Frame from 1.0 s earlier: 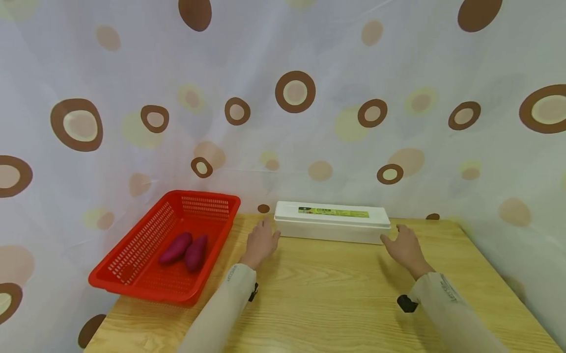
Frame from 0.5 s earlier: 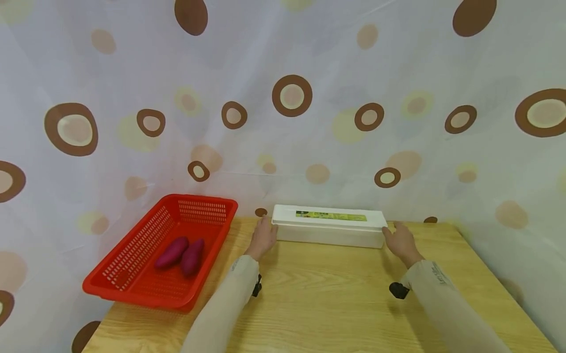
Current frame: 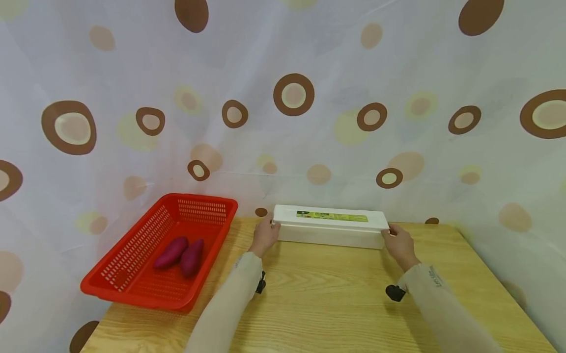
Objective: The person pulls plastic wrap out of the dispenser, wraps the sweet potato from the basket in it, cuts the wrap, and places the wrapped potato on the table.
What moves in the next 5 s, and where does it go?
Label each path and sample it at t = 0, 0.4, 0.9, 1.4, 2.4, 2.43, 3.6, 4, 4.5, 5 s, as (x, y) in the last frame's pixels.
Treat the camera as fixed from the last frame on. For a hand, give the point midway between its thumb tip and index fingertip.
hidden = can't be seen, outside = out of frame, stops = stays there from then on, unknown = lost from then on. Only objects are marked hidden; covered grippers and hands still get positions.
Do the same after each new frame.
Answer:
left hand: (285, 216) (285, 212) (283, 202) (284, 199) (286, 205) (286, 206) (300, 212) stops
right hand: (389, 225) (389, 220) (393, 209) (391, 203) (382, 206) (382, 206) (360, 218) (363, 218) stops

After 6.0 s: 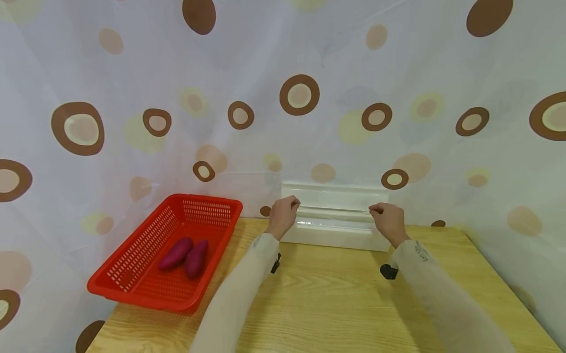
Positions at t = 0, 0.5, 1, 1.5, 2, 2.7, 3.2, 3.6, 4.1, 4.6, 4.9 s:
clear plastic wrap sheet: (334, 217) (335, 211) (335, 207) (335, 204) (335, 203) (337, 198) (338, 196) (339, 201) (339, 238) (333, 274) (333, 285)
left hand: (306, 203) (305, 194) (303, 187) (300, 181) (298, 174) (298, 167) (297, 162) (295, 170) (286, 237) (284, 301) (287, 321)
right hand: (373, 208) (377, 199) (380, 192) (382, 185) (384, 178) (391, 170) (394, 166) (399, 175) (401, 242) (389, 313) (387, 330)

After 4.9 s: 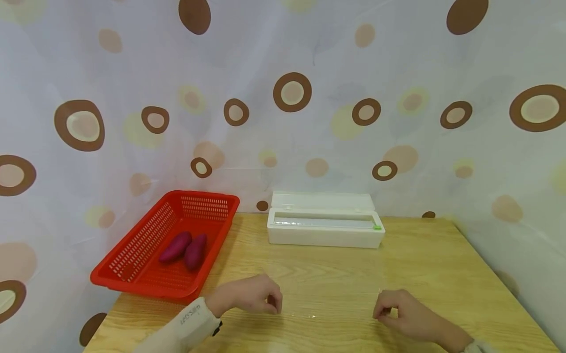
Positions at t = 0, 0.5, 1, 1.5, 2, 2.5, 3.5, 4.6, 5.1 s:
purple sweet potato: (195, 252) (195, 252) (195, 252) (195, 252) (195, 252) (195, 252) (199, 248) (228, 217) (280, 246)
left hand: (284, 307) (285, 316) (285, 318) (273, 285) (230, 223) (218, 230) (216, 245) (244, 208) (293, 238)
right hand: (378, 312) (376, 324) stops

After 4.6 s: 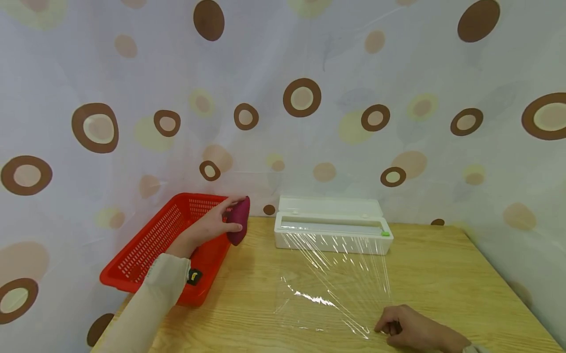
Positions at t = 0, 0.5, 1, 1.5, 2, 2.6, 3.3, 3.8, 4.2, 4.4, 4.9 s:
clear plastic wrap sheet: (334, 282) (335, 283) (335, 279) (335, 279) (336, 277) (333, 277) (331, 272) (331, 269) (330, 267) stops
purple sweet potato: (238, 220) (289, 249) (326, 291) (342, 313) (345, 314) (345, 311) (343, 307) (341, 301) (337, 295) stops
left hand: (252, 211) (301, 243) (335, 287) (347, 310) (348, 312) (344, 312) (342, 307) (343, 297) (338, 289) (337, 286) (337, 279)
right hand: (383, 329) (384, 329) (382, 329) (382, 328) (378, 330) (375, 325) (373, 303) (368, 289) (354, 286) (346, 288) (347, 281)

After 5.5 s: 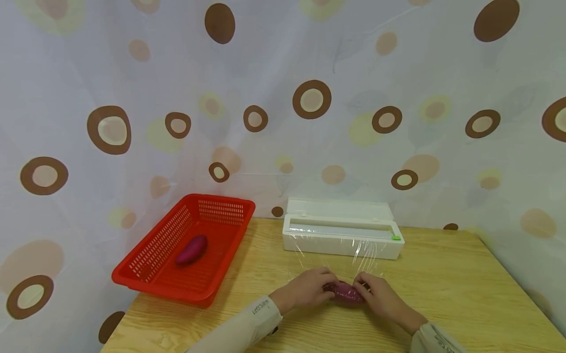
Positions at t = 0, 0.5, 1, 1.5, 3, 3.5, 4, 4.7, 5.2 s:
clear plastic wrap sheet: (341, 267) (342, 266) (342, 263) (342, 261) (343, 249) (343, 249) (342, 253) (351, 255) (355, 257)
purple sweet potato: (345, 292) (345, 288) (345, 283) (343, 278) (343, 256) (342, 256) (342, 262) (346, 262) (354, 262)
left hand: (341, 285) (338, 283) (337, 274) (335, 271) (335, 254) (336, 253) (336, 260) (341, 259) (357, 238)
right hand: (357, 280) (353, 287) (354, 279) (352, 276) (356, 256) (356, 257) (357, 260) (389, 247) (390, 246)

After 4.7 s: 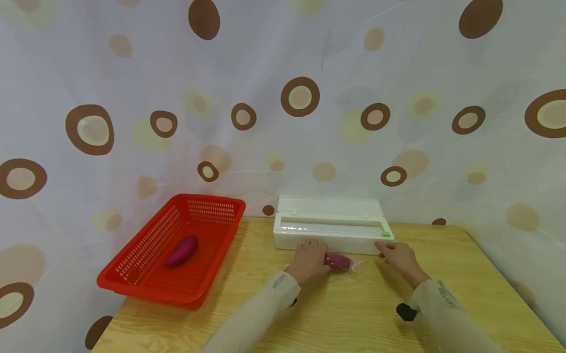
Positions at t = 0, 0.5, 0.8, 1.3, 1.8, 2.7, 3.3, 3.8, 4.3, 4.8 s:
clear plastic wrap sheet: (341, 252) (346, 254) (350, 255) (355, 256) (354, 259) (356, 258) (356, 260) (357, 258) (353, 255) (337, 251)
purple sweet potato: (334, 261) (334, 249) stops
green slide cutter: (386, 234) (386, 234) (386, 234) (386, 234) (386, 234) (386, 235) (386, 234) (379, 234) (368, 234) (335, 231)
left hand: (332, 257) (347, 236) (355, 232) (369, 233) (383, 231) (389, 233) (387, 234) (380, 232) (370, 233) (340, 230)
right hand: (379, 244) (380, 242) (381, 242) (388, 241) (388, 235) (388, 236) stops

